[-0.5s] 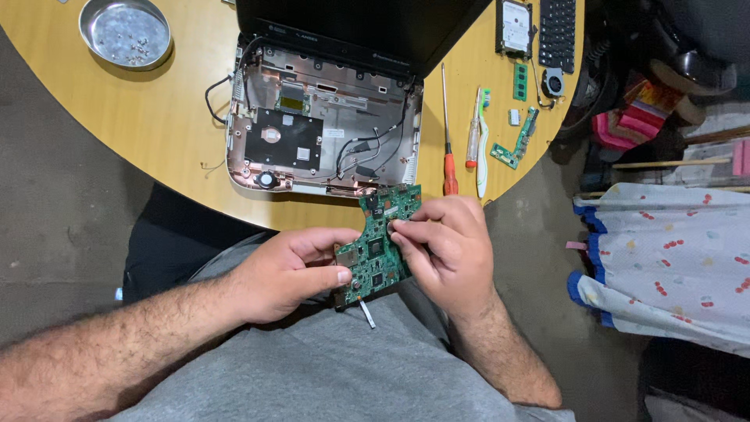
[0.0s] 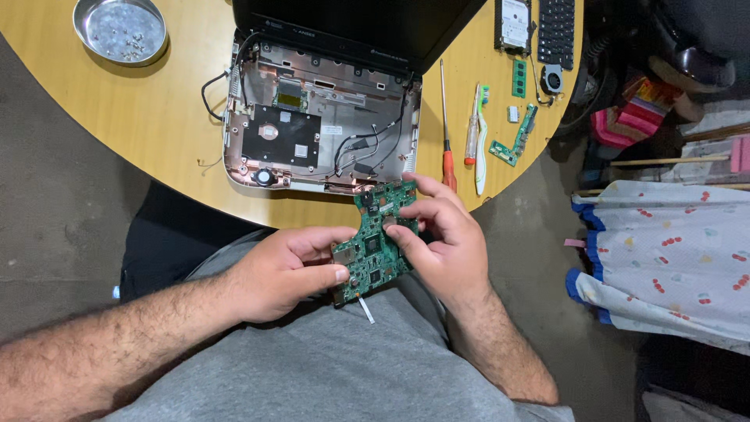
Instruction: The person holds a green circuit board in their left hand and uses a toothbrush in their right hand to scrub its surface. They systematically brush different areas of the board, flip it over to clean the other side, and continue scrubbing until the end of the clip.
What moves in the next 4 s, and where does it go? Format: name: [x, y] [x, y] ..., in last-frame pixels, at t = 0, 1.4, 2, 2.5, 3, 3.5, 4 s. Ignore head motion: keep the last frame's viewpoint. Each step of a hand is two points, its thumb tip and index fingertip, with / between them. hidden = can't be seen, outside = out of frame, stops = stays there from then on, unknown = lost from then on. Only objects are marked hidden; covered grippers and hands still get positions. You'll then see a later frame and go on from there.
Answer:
green circuit board: [375, 244] [380, 248] [384, 256] [387, 258] [387, 249] [350, 187] [413, 209]
left hand: [346, 273]/[371, 236] [344, 272]/[372, 233] [340, 275]/[368, 238] [350, 281]/[379, 242] [340, 268]/[365, 228] [304, 223]/[307, 185] [363, 221]/[372, 192]
right hand: [390, 225]/[405, 211] [394, 232]/[411, 213] [416, 233]/[411, 219] [400, 244]/[416, 224] [419, 236]/[442, 200] [433, 232]/[431, 194] [479, 245]/[440, 223]

